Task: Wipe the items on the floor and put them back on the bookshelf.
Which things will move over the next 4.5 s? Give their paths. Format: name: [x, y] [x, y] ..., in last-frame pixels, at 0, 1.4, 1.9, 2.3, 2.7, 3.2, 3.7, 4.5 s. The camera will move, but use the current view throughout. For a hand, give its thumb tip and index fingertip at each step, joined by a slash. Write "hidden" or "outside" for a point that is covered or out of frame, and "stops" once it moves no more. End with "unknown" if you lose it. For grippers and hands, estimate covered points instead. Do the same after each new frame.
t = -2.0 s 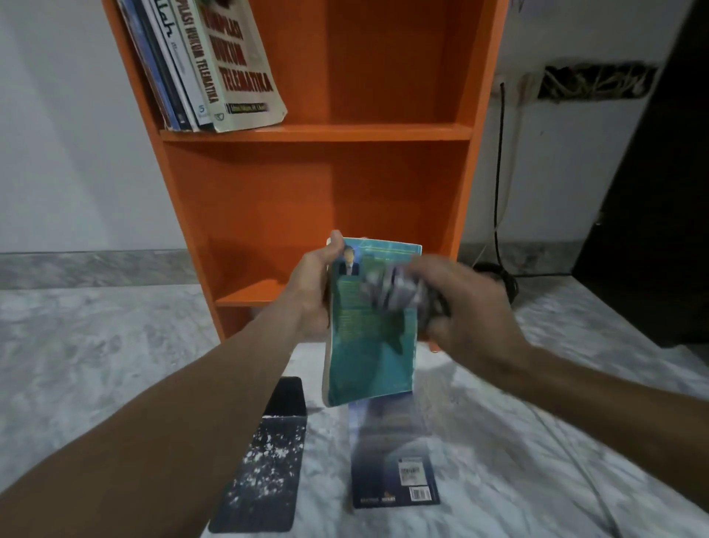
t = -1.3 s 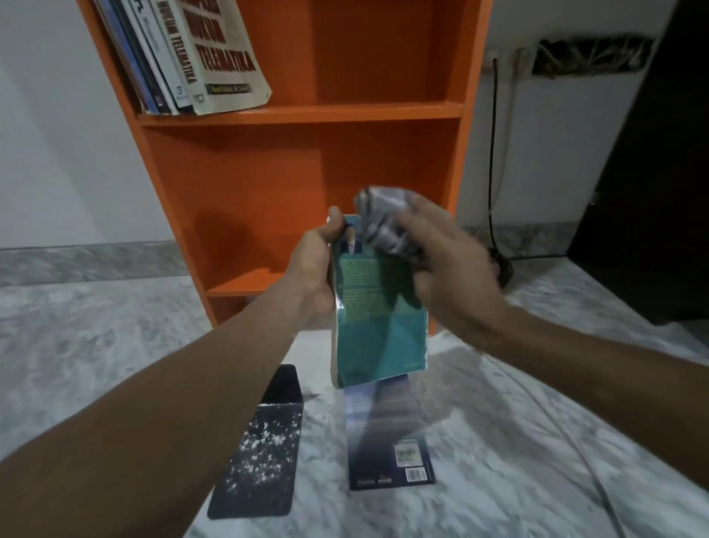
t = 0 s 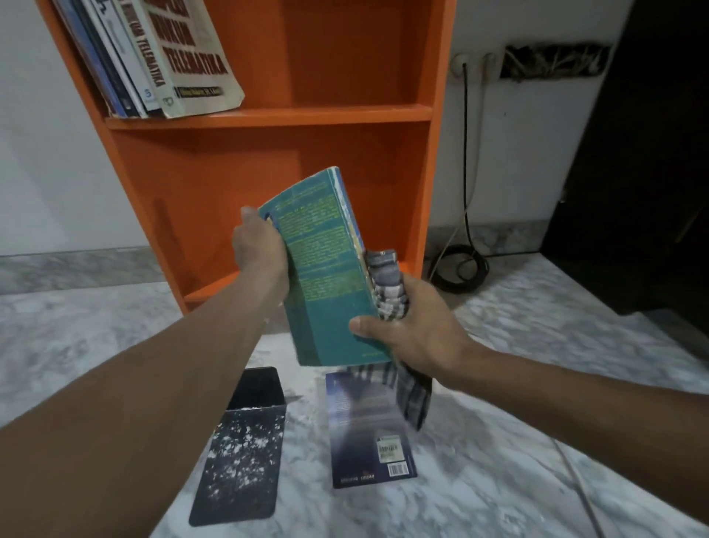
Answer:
green paperback book (Arbitrase Online): [327, 270] [355, 266] [336, 267] [325, 256] [334, 273] [331, 302] [321, 260] outside
gray plaid cloth: [393, 316] [373, 180] [365, 256] [371, 422] [383, 452] [377, 442] stops
left hand: [249, 198]/[282, 223] [304, 174]/[345, 201] [293, 175]/[320, 203] [272, 173]/[296, 199] [266, 194]/[289, 226] [273, 231]/[290, 263] [251, 176]/[274, 209] [179, 78]/[188, 93]
right hand: [348, 324]/[357, 289] [401, 204]/[374, 154] [389, 265]/[360, 218] [395, 396]/[357, 393] [376, 423]/[375, 414] [368, 352]/[360, 351] [353, 285]/[347, 281] [261, 42]/[260, 43]

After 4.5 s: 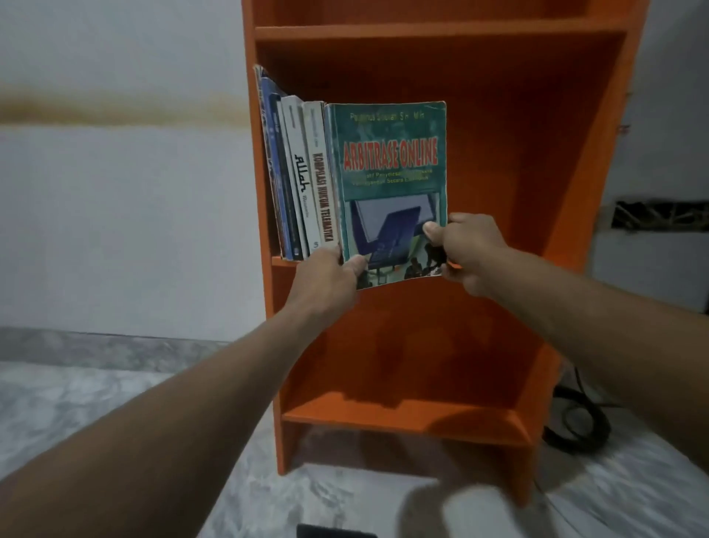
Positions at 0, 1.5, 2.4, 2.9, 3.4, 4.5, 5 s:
green paperback book (Arbitrase Online): [391, 193] [354, 190] [366, 194] stops
gray plaid cloth: outside outside outside outside outside [596, 467] [598, 452]
left hand: [363, 250]/[361, 257] [363, 249]/[354, 254] [427, 385]/[422, 400] outside outside [506, 416]/[490, 431] [501, 371]/[505, 391]
right hand: [430, 222]/[428, 222] [372, 231]/[374, 222] [488, 433]/[488, 435] outside outside [568, 457]/[561, 436] [570, 440]/[562, 417]

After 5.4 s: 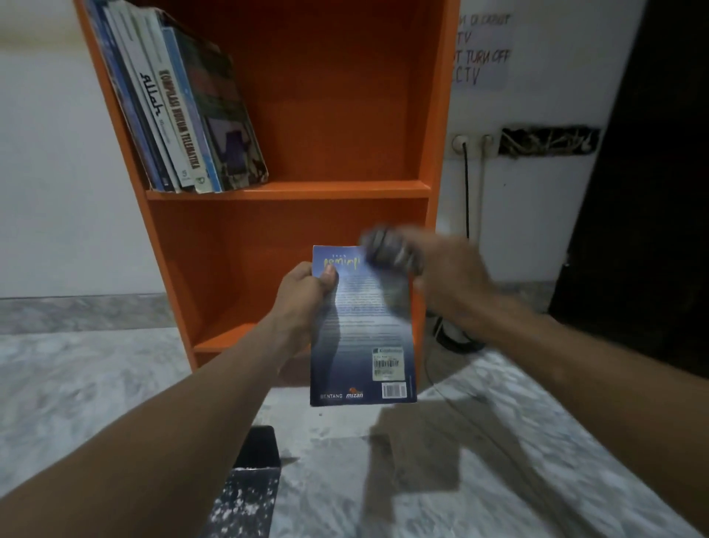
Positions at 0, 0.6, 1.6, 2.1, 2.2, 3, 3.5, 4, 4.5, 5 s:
blue paperback book (Sang Pemimpi): [361, 326] [364, 346] [310, 313] [293, 306] [316, 306] [320, 287] [346, 311] [345, 344] [344, 330] [332, 321]
gray plaid cloth: [390, 251] [353, 293] [350, 221] [381, 276] [361, 224] [365, 308] [364, 351] [341, 337] [332, 326] [348, 344]
left hand: [339, 265]/[333, 278] [331, 284]/[338, 286] [267, 257]/[284, 272] [246, 254]/[272, 266] [269, 250]/[299, 261] [281, 235]/[310, 256] [313, 232]/[333, 255] [311, 236]/[346, 263] [306, 228]/[347, 255] [306, 230]/[320, 254]
right hand: [409, 261]/[389, 241] [378, 312]/[351, 276] [376, 244]/[354, 195] [393, 273]/[369, 228] [363, 242]/[341, 187] [338, 335]/[349, 308] [368, 367]/[362, 355] [386, 367]/[327, 339] [363, 355]/[310, 316] [378, 371]/[332, 345]

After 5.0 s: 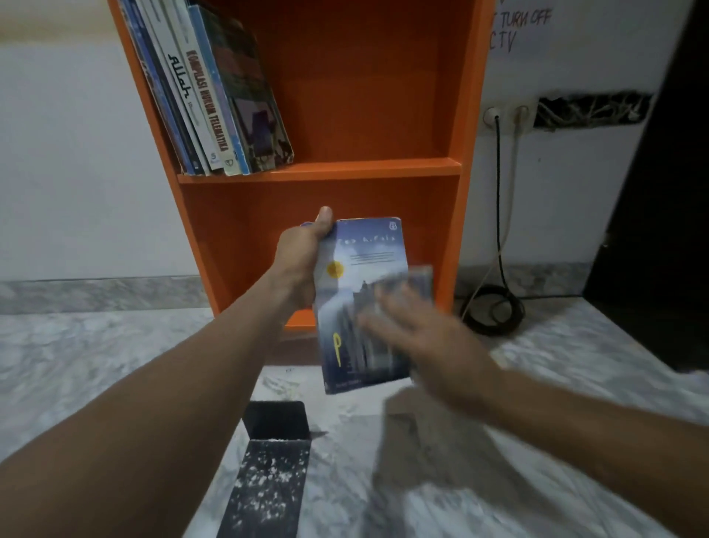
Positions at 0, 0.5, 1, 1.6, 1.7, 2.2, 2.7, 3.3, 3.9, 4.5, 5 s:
blue paperback book (Sang Pemimpi): [361, 302] [367, 312] [350, 310] [334, 321] [338, 328] [330, 341] [324, 293] [252, 121] [282, 79] [270, 96] [252, 94]
gray plaid cloth: [382, 324] [360, 246] [345, 234] [372, 530] outside [369, 512] stops
left hand: [334, 211]/[348, 235] [338, 215]/[351, 235] [309, 228]/[327, 241] [300, 241]/[301, 262] [302, 252]/[303, 273] [298, 268]/[298, 285] [277, 209]/[279, 236] [238, 185]/[241, 189] [268, 153]/[263, 149] [269, 157]/[257, 157] [260, 151]/[249, 158]
right hand: [408, 351]/[363, 326] [387, 279]/[349, 235] [360, 259]/[338, 219] [370, 509]/[379, 494] [370, 516]/[377, 500] [383, 387]/[382, 403] [347, 294]/[344, 295] [286, 131]/[296, 144] [301, 87]/[320, 96] [283, 98]/[293, 116] [277, 122]/[278, 125]

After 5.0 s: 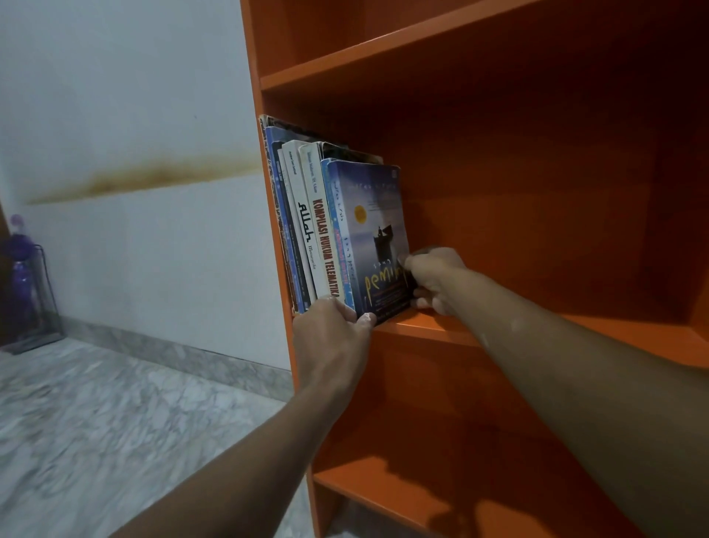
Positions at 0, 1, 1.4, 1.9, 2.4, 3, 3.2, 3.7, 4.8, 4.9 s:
left hand: [372, 304]/[359, 310] [313, 530]/[307, 537] outside outside outside [364, 530]/outside [352, 493]/[326, 534] [394, 528]/outside outside outside
right hand: [402, 262]/[402, 264] [364, 467]/[350, 476] outside outside outside outside/[559, 533] outside/[515, 532] outside outside outside

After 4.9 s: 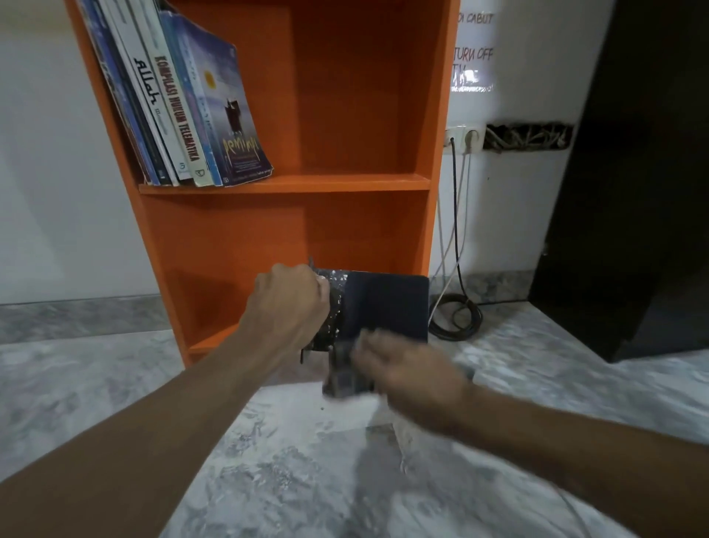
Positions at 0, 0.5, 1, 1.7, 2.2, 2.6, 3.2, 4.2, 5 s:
gray plaid cloth: [349, 372] [375, 423] [365, 305] [356, 308] [371, 262] [392, 323] [389, 320] [385, 275] [350, 458]
black L-shaped metal bookend: [367, 311] [378, 314] [436, 302] [413, 286] [448, 292] [382, 292] [356, 332] [348, 339] [311, 336]
left hand: [315, 266]/[304, 298] [317, 264]/[305, 301] [334, 259]/[321, 291] [312, 244]/[307, 271] [321, 237]/[314, 277] [309, 245]/[304, 281] [334, 255]/[328, 295] [322, 289]/[323, 312] [294, 283]/[293, 309]
right hand: [379, 368]/[354, 350] [373, 451]/[357, 445] [362, 299]/[363, 277] [352, 331]/[347, 312] [362, 275]/[375, 256] [380, 318]/[390, 302] [370, 324]/[368, 320] [408, 304]/[381, 264] [384, 440]/[339, 428]

